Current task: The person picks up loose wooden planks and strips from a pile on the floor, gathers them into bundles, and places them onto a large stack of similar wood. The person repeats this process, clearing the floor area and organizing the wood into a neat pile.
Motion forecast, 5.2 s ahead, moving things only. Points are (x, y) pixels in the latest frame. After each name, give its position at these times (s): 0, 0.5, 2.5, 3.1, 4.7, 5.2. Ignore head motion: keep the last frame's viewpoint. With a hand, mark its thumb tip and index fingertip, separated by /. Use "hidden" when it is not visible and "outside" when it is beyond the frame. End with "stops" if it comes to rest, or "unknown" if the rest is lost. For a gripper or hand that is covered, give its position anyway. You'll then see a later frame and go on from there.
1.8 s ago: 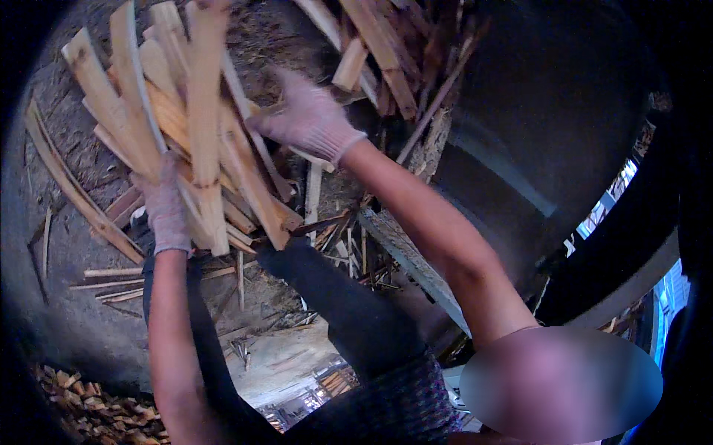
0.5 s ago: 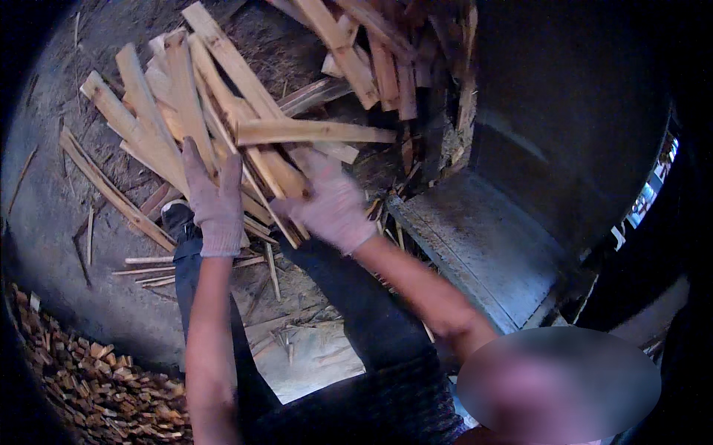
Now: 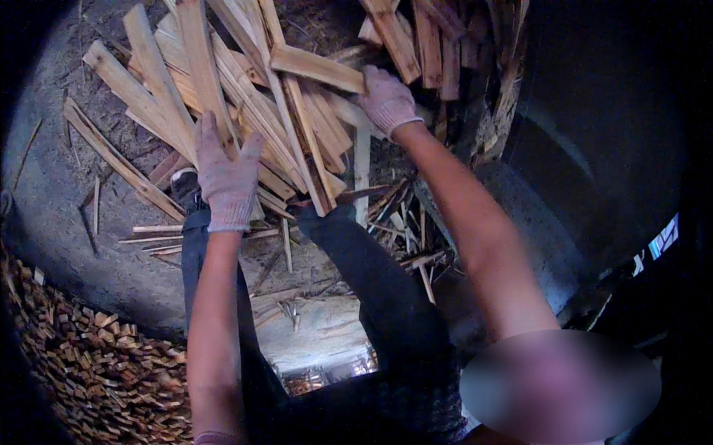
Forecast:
light tan plank: (321, 69) (334, 96) (325, 78) (325, 78) hidden hidden
left hand: (257, 136)/(209, 112) (319, 128)/(299, 129) (277, 218)/(261, 193) (392, 19)/(353, 10) (189, 105)/(158, 82) (214, 141)/(183, 130)
right hand: (357, 104)/(369, 78) (302, 67)/(331, 56) (411, 54)/(445, 41) (409, 47)/(426, 55) (293, 61)/(326, 46) (351, 10)/outside

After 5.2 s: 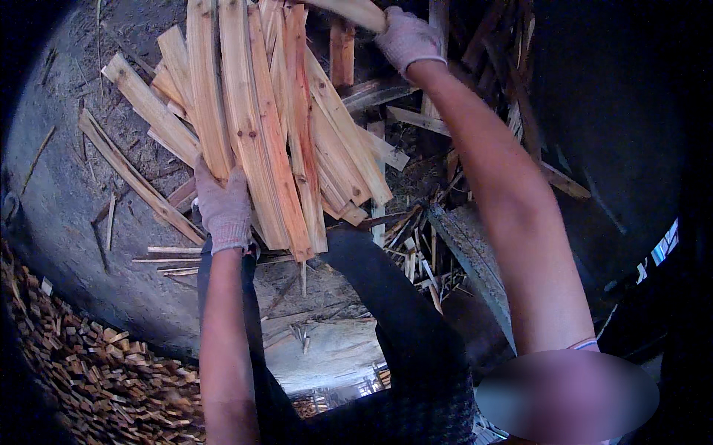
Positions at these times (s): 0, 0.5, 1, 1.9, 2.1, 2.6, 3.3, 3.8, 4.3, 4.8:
bundle of wooden planks: (262, 128) (262, 128) (262, 128) (262, 128) (262, 128) (262, 128) (261, 145) (263, 152) (285, 180) (445, 272)
orange knotted plank: (301, 122) (301, 122) (301, 122) (301, 122) (301, 122) (301, 122) (269, 153) (277, 154) hidden hidden
plank with dark red streaks: (342, 47) (339, 20) (396, 44) (238, 137) (248, 163) (235, 119) (256, 150) (296, 137) (307, 164) hidden
long pale slat: (490, 145) (490, 145) (490, 145) (463, 147) (468, 148) (377, 138) (333, 139) (323, 134) (354, 160) hidden
left hand: (240, 169)/(206, 156) (239, 171)/(207, 159) (288, 180)/(231, 146) (269, 189)/(259, 183) (272, 199)/(266, 192) (242, 190)/(204, 186) (181, 139)/(204, 134) (191, 149)/(216, 142) (194, 157)/(219, 140) outside/(327, 367)
right hand: (371, 43)/(384, 21) (326, 41)/(352, 39) (368, 115)/(370, 98) (446, 159)/(455, 128) (461, 155)/(461, 140) (352, 151)/(372, 127) (300, 60)/(290, 86) (280, 50)/(288, 56) (294, 48)/(299, 55) (419, 67)/(361, 98)

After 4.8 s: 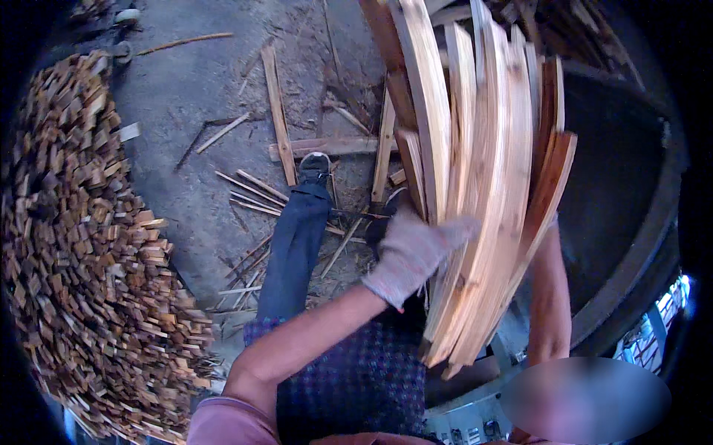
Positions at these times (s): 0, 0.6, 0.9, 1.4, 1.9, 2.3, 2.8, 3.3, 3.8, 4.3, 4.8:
bundle of wooden planks: (479, 178) (409, 308) outside hidden hidden hidden hidden hidden hidden hidden hidden
left hand: (471, 225)/(441, 194) (396, 392)/(380, 341) outside unknown
right hand: (483, 129)/(457, 135) (518, 350)/(445, 299) unknown

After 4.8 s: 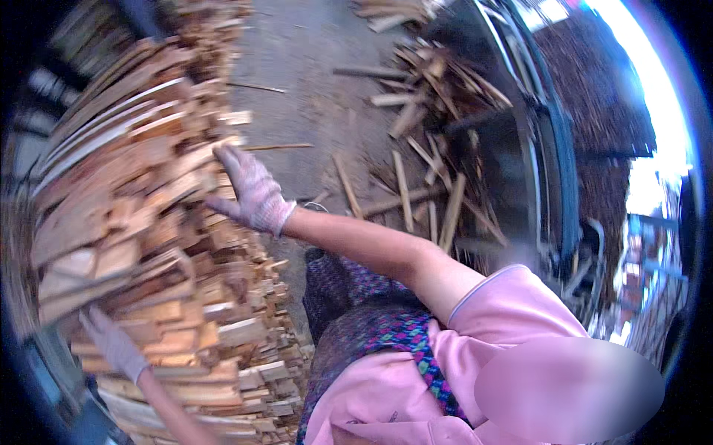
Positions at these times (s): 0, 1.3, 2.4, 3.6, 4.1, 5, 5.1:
whitish narrow plank: hidden (408, 190) (408, 190) (394, 200) (373, 184) (369, 184) (367, 186)
yellowish long plank: hidden (468, 217) (441, 198) (402, 211) (384, 203) (380, 189) (380, 190)
tan knotted plank: hidden (456, 175) (456, 175) (456, 175) (421, 187) (402, 194) (402, 194)
long pale knotted plank: hidden (453, 208) (453, 208) (453, 208) (453, 208) (393, 189) (390, 191)
left hand: (99, 318)/(87, 308) (352, 287)/(332, 275) (378, 232)/(363, 230) (407, 211)/(408, 213) (400, 193)/(395, 195) (412, 213)/(410, 199) (415, 218)/(414, 204)
right hand: (215, 200)/(227, 148) (472, 283)/(472, 281) (445, 239)/(450, 235) (418, 207)/(421, 201) (410, 217)/(414, 214) (440, 227)/(446, 229) (440, 230)/(448, 229)

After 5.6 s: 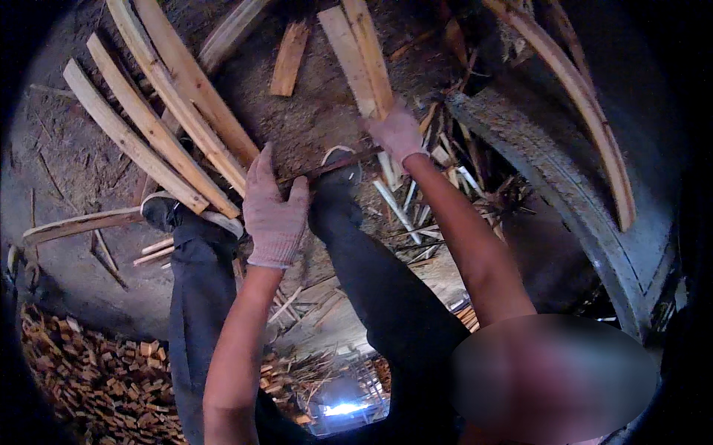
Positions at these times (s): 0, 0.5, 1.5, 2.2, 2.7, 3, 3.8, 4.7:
pale rough-edged slat: (356, 78) (409, 67) hidden hidden hidden hidden hidden hidden
brown flat slat: (371, 56) (389, 106) hidden hidden hidden hidden hidden hidden
long thick glossy plank: (582, 95) (582, 95) (582, 95) (552, 55) (306, 61) (51, 120) hidden hidden
pointed wooden strip: (570, 44) (570, 44) (570, 44) (541, 15) (500, 98) (490, 175) hidden hidden
pale pinkish plank: hidden hidden outside outside outside outside outside (125, 2)
left hand: (298, 178)/(267, 145) (309, 214)/(271, 176) (139, 176)/(135, 159) (552, 83)/(538, 102) (411, 263)/(377, 239) (167, 179)/(165, 170) outside (169, 81)/(124, 105)
right hand: (370, 119)/(396, 105) (390, 146)/(417, 124) (213, 120)/(260, 13) (542, 58)/(530, 78) (553, 238)/(533, 241) (527, 303)/(526, 291) outside outside

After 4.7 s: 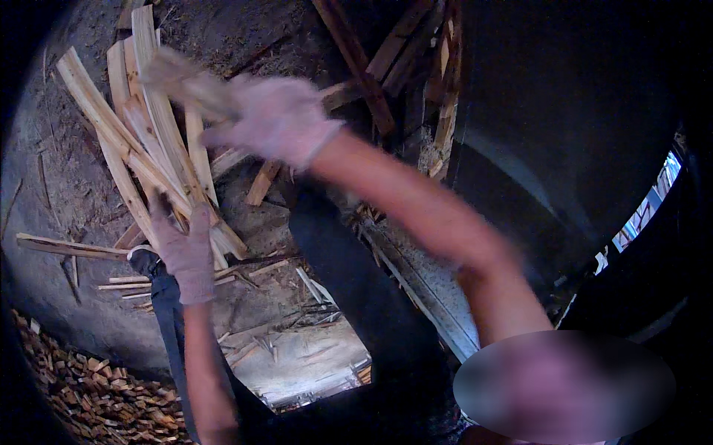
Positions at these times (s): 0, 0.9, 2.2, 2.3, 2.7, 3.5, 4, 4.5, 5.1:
greyish flat plank: (195, 87) (190, 151) stops
reddish-brown grained plank: (356, 61) (245, 170) (138, 162) (138, 162) (138, 162) (138, 162) hidden hidden hidden
wide beige plank: hidden hidden (304, 85) (297, 108) (303, 105) (206, 175) (210, 223) stops
tan plank with small knots: hidden hidden (372, 68) (372, 68) (372, 68) (254, 94) (173, 73) stops
yellow-orange plank: hidden hidden hidden hidden (431, 57) (222, 148) (150, 162) (145, 152) (145, 147)
long orange-brown slat: hidden hidden hidden hidden hidden hidden hidden (423, 18) (254, 88)
left hand: (200, 203)/(154, 192) (270, 225)/(271, 217) (332, 137)/(314, 136) (313, 145)/(299, 142) (320, 143)/(308, 139) (250, 225)/(225, 214) (165, 156)/(112, 170) (173, 142)/(115, 148) (179, 139)/(120, 147)
right hand: (219, 140)/(244, 100) (252, 152)/(249, 146) (314, 184)/(324, 170) (357, 121)/(365, 117) (400, 76)/(410, 77) (245, 218)/(256, 211) (428, 63)/(435, 62) (405, 33)/(413, 27) (252, 8)/(268, 6)

